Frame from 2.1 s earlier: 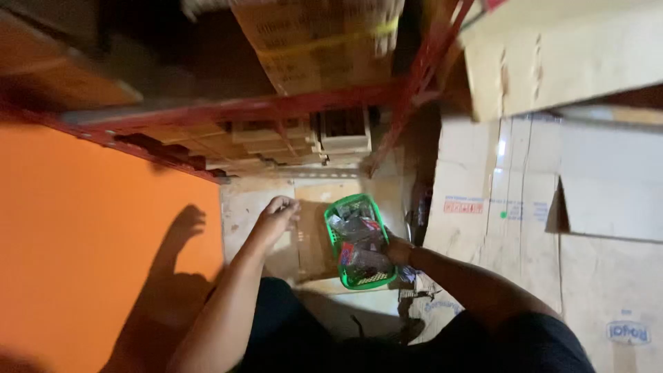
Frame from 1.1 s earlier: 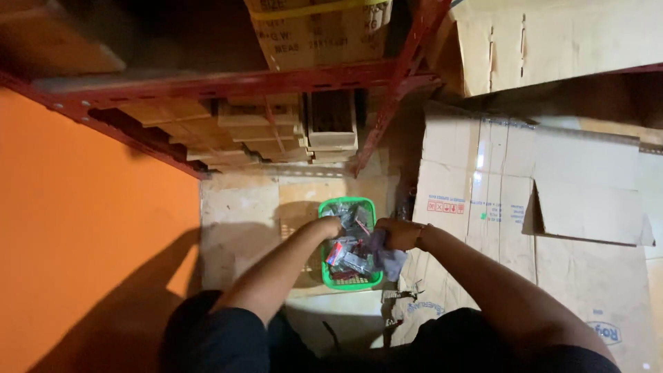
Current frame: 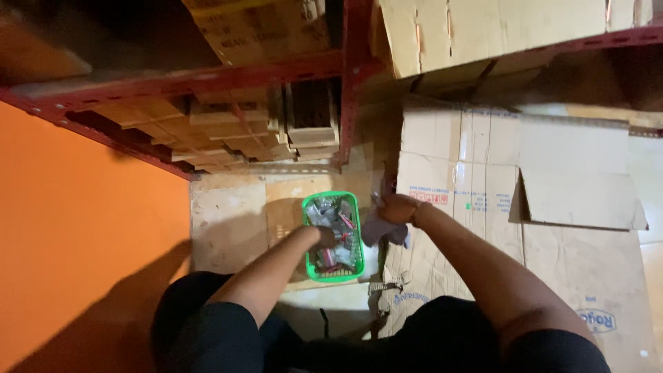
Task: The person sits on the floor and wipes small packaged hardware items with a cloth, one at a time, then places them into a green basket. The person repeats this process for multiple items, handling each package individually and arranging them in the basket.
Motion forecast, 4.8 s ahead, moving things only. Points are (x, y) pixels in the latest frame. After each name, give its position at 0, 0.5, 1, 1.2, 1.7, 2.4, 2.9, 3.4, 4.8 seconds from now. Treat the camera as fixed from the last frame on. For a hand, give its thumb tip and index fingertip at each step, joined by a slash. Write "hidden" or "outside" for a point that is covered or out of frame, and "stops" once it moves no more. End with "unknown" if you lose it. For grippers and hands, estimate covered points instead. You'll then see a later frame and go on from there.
gray-purple cloth: (383, 228) (377, 206) (314, 182) (215, 187) (239, 179) (215, 172) (258, 210) (327, 223) (379, 215)
clear hardware packet with red header: (337, 256) (339, 215) (305, 169) (274, 165) (212, 129) (269, 164) (293, 182) (276, 212) (290, 214)
left hand: (312, 251)/(318, 248) (331, 196)/(334, 202) (323, 173)/(337, 182) (305, 170)/(325, 171) (322, 183)/(332, 185) (332, 191)/(330, 177) (323, 190)/(326, 173) (285, 202)/(287, 208) (307, 208)/(312, 215)
right hand: (387, 212)/(384, 206) (383, 178)/(380, 190) (333, 205)/(342, 188) (326, 239)/(329, 222) (334, 225)/(307, 206) (341, 220)/(322, 198) (345, 209)/(318, 198) (379, 226)/(375, 224) (408, 209)/(388, 209)

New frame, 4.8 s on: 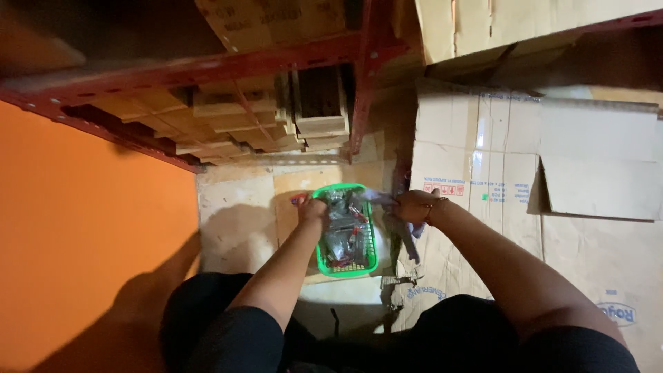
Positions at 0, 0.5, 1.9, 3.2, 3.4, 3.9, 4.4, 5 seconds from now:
gray-purple cloth: (399, 216) (356, 171) (344, 190) (339, 197) (331, 195) (359, 193) (348, 215) (351, 231)
clear hardware packet with red header: (334, 209) (341, 201) (330, 176) (319, 182) (309, 178) (328, 186) (316, 188) (299, 184)
left hand: (316, 204)/(321, 211) (330, 202)/(327, 193) (338, 180)/(342, 178) (320, 163)/(326, 167) (306, 160)/(312, 161) (310, 160)/(333, 146) (306, 150)/(332, 162) (278, 157)/(300, 163)
right hand: (421, 205)/(400, 205) (359, 200)/(362, 176) (345, 187)/(354, 176) (337, 209)/(340, 200) (339, 204)/(339, 195) (349, 181)/(351, 178) (333, 207)/(343, 205) (340, 213)/(348, 222)

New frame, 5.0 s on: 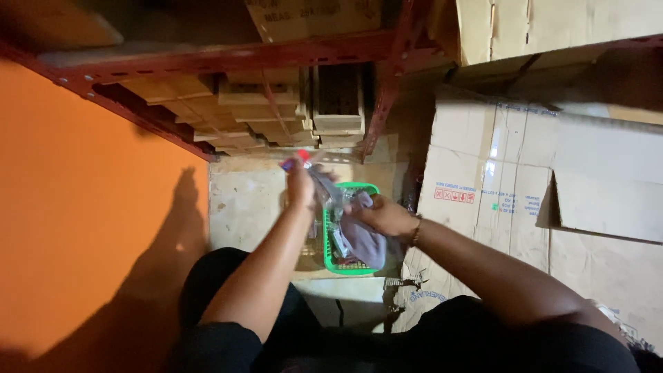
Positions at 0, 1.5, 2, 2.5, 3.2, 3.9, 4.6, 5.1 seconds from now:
gray-purple cloth: (363, 233) (400, 189) (402, 196) (400, 164) (370, 195) (382, 189) (385, 167) (374, 188)
clear hardware packet with red header: (315, 179) (322, 212) stops
clear hardware packet with red header: hidden (358, 201) (359, 202) (360, 177) (366, 205) (371, 213) (373, 218) (367, 215)
left hand: (296, 150)/(316, 158) (347, 202)/(346, 196) (351, 203)/(343, 203) (347, 178)/(345, 183) (377, 179)/(377, 176) (376, 186)/(370, 183) (380, 195)/(367, 185) (353, 187)/(360, 181)
right hand: (354, 214)/(361, 224) (399, 180)/(403, 182) (396, 181)/(403, 180) (411, 170)/(398, 167) (380, 210)/(375, 177) (389, 184)/(390, 170) (388, 172)/(385, 159) (379, 210)/(380, 201)

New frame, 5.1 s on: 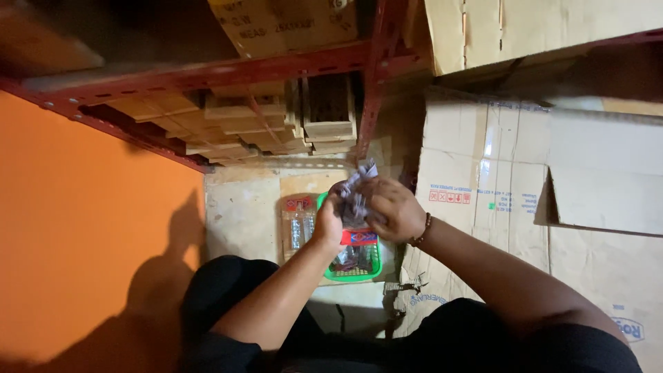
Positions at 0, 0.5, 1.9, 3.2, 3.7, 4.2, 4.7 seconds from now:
gray-purple cloth: (357, 195) (358, 205) (359, 239) (387, 232) (390, 233) (382, 208) (369, 167)
clear hardware packet with red header: (356, 221) (354, 224) (307, 210) (298, 229) stops
clear hardware packet with red header: hidden hidden hidden (342, 212) (339, 212) (333, 206) (343, 182)
left hand: (341, 194)/(347, 187) (339, 180)/(348, 181) (300, 187)/(288, 195) (340, 228)/(344, 209) (333, 210)/(333, 211) (323, 197)/(320, 200) (356, 205)/(344, 187)
right hand: (363, 216)/(364, 207) (358, 224)/(358, 211) (371, 233)/(379, 235) (418, 239)/(416, 230) (409, 236)/(412, 230) (396, 217)/(393, 210) (389, 171)/(383, 142)

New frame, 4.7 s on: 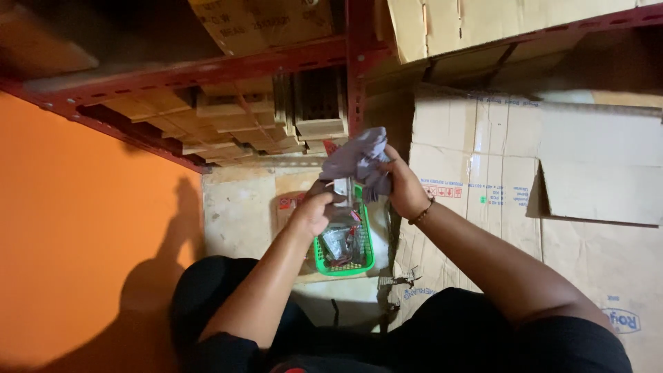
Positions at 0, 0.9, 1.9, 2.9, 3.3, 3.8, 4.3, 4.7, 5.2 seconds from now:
gray-purple cloth: (360, 162) (323, 190) (357, 178) (334, 189) (325, 205) (375, 223) (381, 222) (381, 223) (388, 219)
clear hardware packet with red header: (336, 176) (317, 196) (341, 177) (331, 197) (331, 198) (308, 221) (301, 208) (304, 224) (304, 224)
clear hardware packet with red header: (356, 208) (356, 208) (356, 208) (356, 208) (356, 208) (356, 208) (356, 208) (356, 208) (342, 207)
left hand: (348, 198)/(337, 182) (305, 157)/(336, 168) (339, 174)/(356, 178) (325, 170)/(339, 175) (319, 174)/(335, 184) (311, 200)/(295, 198) (303, 209)/(294, 200) (349, 232)/(354, 218) (344, 206)/(344, 205)
right hand: (380, 164)/(374, 137) (341, 220)/(323, 220) (358, 189)/(362, 173) (354, 202)/(340, 160) (345, 224)/(338, 212) (393, 232)/(397, 230) (381, 222)/(403, 227) (380, 224)/(400, 225) (387, 233)/(403, 218)

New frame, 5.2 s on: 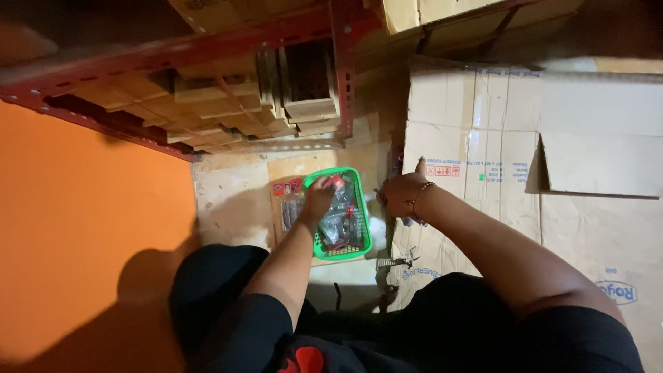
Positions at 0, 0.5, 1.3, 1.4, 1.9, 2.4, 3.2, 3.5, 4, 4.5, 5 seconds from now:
gray-purple cloth: (383, 201) (356, 161) (338, 147) (345, 141) (334, 143) (375, 133) (369, 150) (359, 149) (356, 170) (345, 174) (335, 161)
clear hardware packet with red header: (335, 192) (331, 185) (329, 152) (333, 133) (311, 132) (373, 106) (359, 150) (348, 153) (338, 146) (323, 143) (312, 142)
left hand: (337, 189)/(337, 189) (309, 154)/(320, 159) (302, 137)/(327, 124) (347, 126)/(346, 118) (326, 136)/(327, 133) (352, 145)/(355, 139) (373, 139)/(367, 145) (353, 144)/(353, 145) (341, 120)/(349, 131) (309, 129)/(318, 133) (298, 129)/(311, 129)
right hand: (383, 216)/(398, 200) (365, 178)/(363, 151) (358, 168)/(357, 124) (363, 160)/(358, 124) (380, 137)/(381, 108) (371, 153)/(379, 130) (371, 147)/(374, 154) (366, 165)/(373, 168) (363, 176)/(361, 160) (358, 179)/(353, 172) (353, 160)/(349, 149)

